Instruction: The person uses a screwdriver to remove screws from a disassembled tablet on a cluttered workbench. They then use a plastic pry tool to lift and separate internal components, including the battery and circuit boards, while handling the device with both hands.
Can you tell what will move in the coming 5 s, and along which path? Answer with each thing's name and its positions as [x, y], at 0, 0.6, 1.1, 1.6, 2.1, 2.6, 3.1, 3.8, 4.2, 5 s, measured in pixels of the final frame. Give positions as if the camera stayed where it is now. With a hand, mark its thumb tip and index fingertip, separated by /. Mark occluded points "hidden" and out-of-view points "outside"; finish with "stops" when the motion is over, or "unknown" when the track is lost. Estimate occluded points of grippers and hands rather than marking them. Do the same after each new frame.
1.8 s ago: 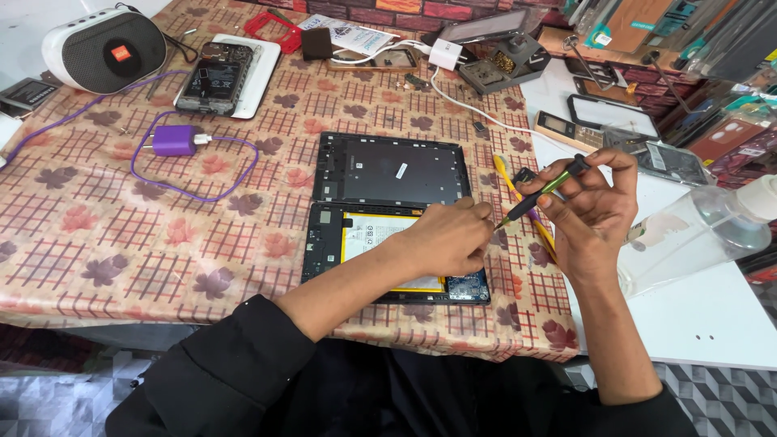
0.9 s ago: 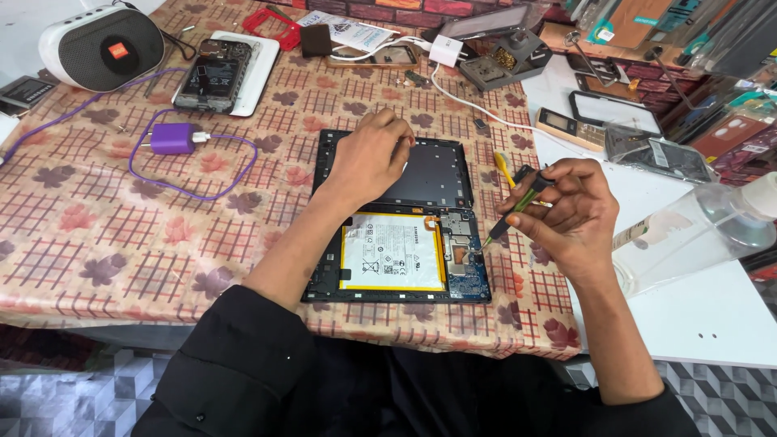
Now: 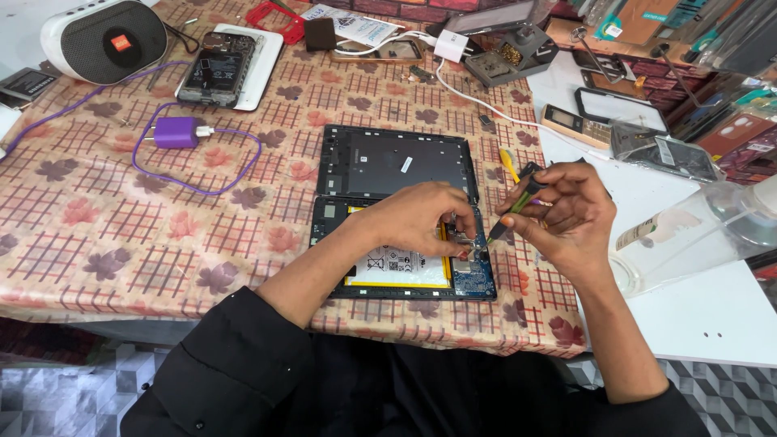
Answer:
black and green screwdriver: [512, 211] [509, 213] [507, 208] [507, 208] [502, 205] [503, 205] [537, 181] [510, 241] [506, 239] [515, 251]
left hand: [463, 260]/[465, 238] [464, 258]/[466, 239] [463, 258]/[465, 240] [464, 259]/[466, 240] [463, 258]/[465, 240] [466, 259]/[473, 248] [461, 225]/[463, 216] [455, 249]/[462, 230] [453, 249]/[460, 232] [470, 282]/[486, 265]
right hand: [511, 214]/[542, 176] [506, 219]/[538, 178] [503, 224]/[527, 176] [505, 226]/[532, 174] [503, 219]/[522, 165] [505, 211]/[531, 164] [529, 194]/[577, 147] [502, 263]/[517, 203] [497, 263]/[515, 206] [527, 264]/[545, 225]

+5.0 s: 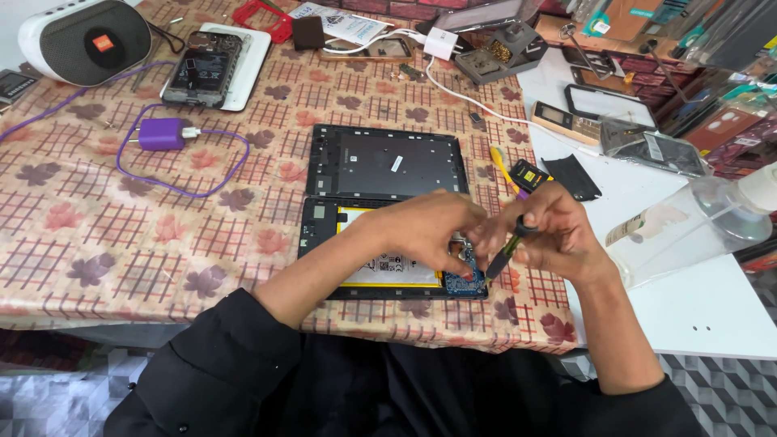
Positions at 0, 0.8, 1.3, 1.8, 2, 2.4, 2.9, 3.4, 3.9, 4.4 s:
black and green screwdriver: [507, 249] [503, 246] [500, 244] [546, 176] [547, 162] [518, 172] [499, 179] [484, 175] stops
left hand: [463, 280]/[479, 263] [466, 288]/[472, 274] [470, 294]/[476, 273] [476, 270]/[476, 262] [452, 198]/[451, 192] [415, 139]/[419, 112] [447, 211]/[452, 201] [446, 218]/[452, 207] stops
right hand: [519, 261]/[537, 222] [509, 261]/[523, 215] [509, 253]/[527, 207] [551, 180]/[598, 134] [554, 169]/[604, 134] [522, 173]/[571, 144] [500, 181]/[541, 154] [479, 172]/[514, 133] [484, 163]/[517, 124] [486, 174]/[511, 136]

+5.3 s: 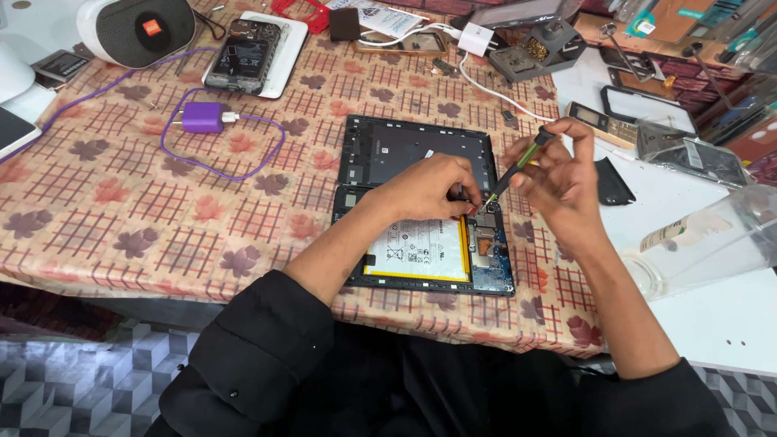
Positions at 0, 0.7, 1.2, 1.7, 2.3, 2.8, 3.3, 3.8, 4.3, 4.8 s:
black and green screwdriver: [515, 170] [519, 165] [528, 159] [507, 164] [502, 162] [506, 167] [506, 171] [501, 164] [499, 168] [510, 161]
left hand: [469, 215]/[476, 205] [469, 212]/[476, 206] [470, 203]/[472, 199] [439, 159]/[461, 150] [456, 181]/[465, 176] [460, 197]/[465, 193] [457, 199]/[464, 195] [456, 201]/[461, 195] [455, 200]/[463, 196] [451, 196]/[465, 193]
right hand: [508, 182]/[547, 130] [515, 178]/[556, 125] [519, 170]/[574, 127] [500, 178]/[546, 131] [492, 177]/[530, 125] [501, 168]/[543, 133] [501, 172]/[540, 146] [496, 175]/[537, 131] [494, 180]/[532, 134] [507, 174]/[550, 126]

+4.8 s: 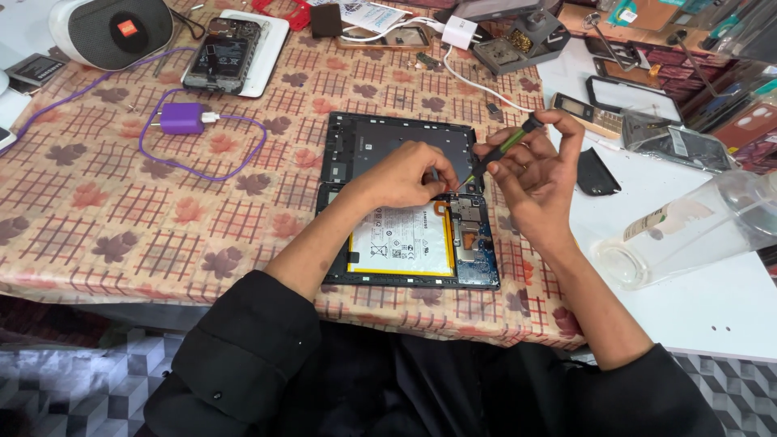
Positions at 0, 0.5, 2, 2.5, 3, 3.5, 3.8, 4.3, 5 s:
black and green screwdriver: [497, 154] [492, 157] [492, 160] [490, 159] [508, 150] [518, 149] stops
left hand: [440, 191]/[454, 188] [441, 191]/[455, 190] [442, 197]/[453, 194] [443, 197]/[453, 192] [449, 199]/[449, 193] [452, 196]/[459, 184] [451, 196]/[460, 184] [450, 193]/[463, 183] [455, 198]/[467, 186]
right hand: [494, 167]/[535, 118] [489, 170]/[524, 120] [478, 172]/[524, 127] [489, 167]/[526, 129] [504, 159]/[549, 122] [513, 154]/[563, 117] stops

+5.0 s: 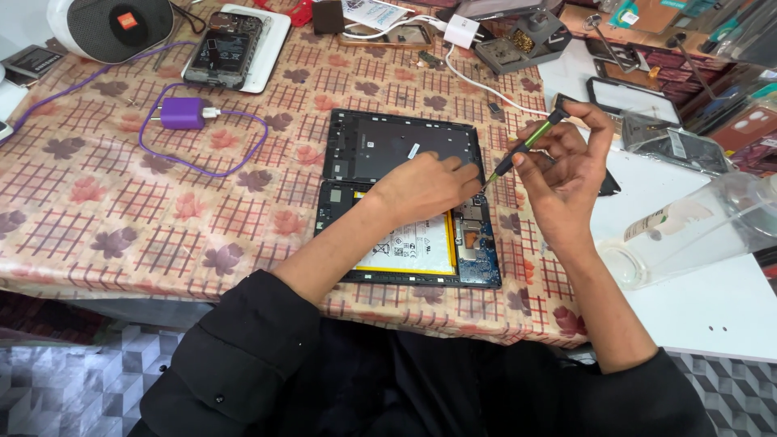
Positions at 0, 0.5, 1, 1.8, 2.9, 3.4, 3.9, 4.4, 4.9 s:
black and green screwdriver: [521, 149] [503, 155] [499, 155] [493, 160] [554, 136] [544, 140] [537, 142] [531, 151] [490, 189]
left hand: [455, 197]/[467, 186] [443, 183]/[446, 178] [428, 192]/[450, 196] [429, 191]/[451, 196] [448, 194]/[459, 184] [445, 195]/[455, 184] [448, 195]/[450, 193] [415, 157]/[431, 137] [425, 148]/[420, 133]
right hand: [514, 154]/[567, 115] [493, 162]/[543, 118] [489, 166]/[536, 120] [480, 165]/[524, 123] [553, 145]/[614, 109] [542, 146]/[599, 111] [536, 147]/[589, 112] [522, 157]/[574, 113] [484, 204]/[515, 154]

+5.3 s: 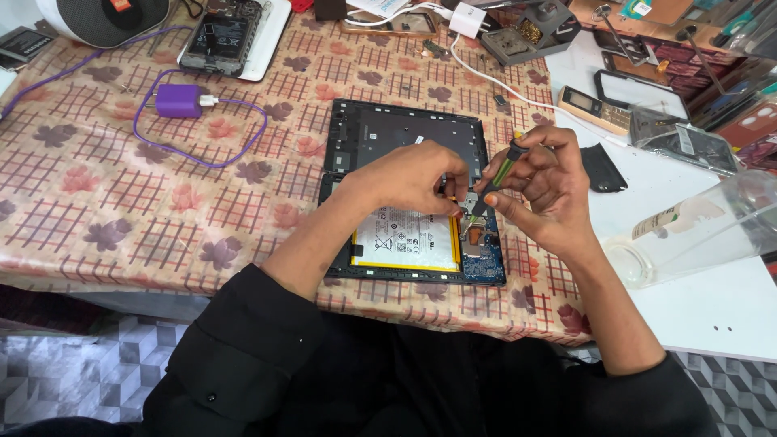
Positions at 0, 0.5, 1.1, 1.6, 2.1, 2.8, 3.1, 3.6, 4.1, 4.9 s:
black and green screwdriver: [494, 183] [491, 194] [490, 193] [491, 192] [491, 195] [489, 190] [496, 182] [504, 177] [541, 146] [512, 173]
left hand: [453, 216]/[454, 199] [455, 227]/[457, 207] [452, 227]/[454, 207] [451, 226]/[454, 211] [451, 226]/[455, 210] [450, 222]/[453, 207] [453, 236]/[463, 227] [461, 237]/[462, 228] [435, 162]/[440, 159] [459, 182]/[469, 174]
right hand: [488, 198]/[523, 144] [488, 208]/[524, 156] [492, 207]/[522, 159] [489, 219]/[518, 154] [494, 203]/[528, 157] [488, 210]/[518, 153] [501, 197]/[528, 139] [504, 189]/[540, 129] [529, 158]/[582, 113] [503, 183]/[539, 128]

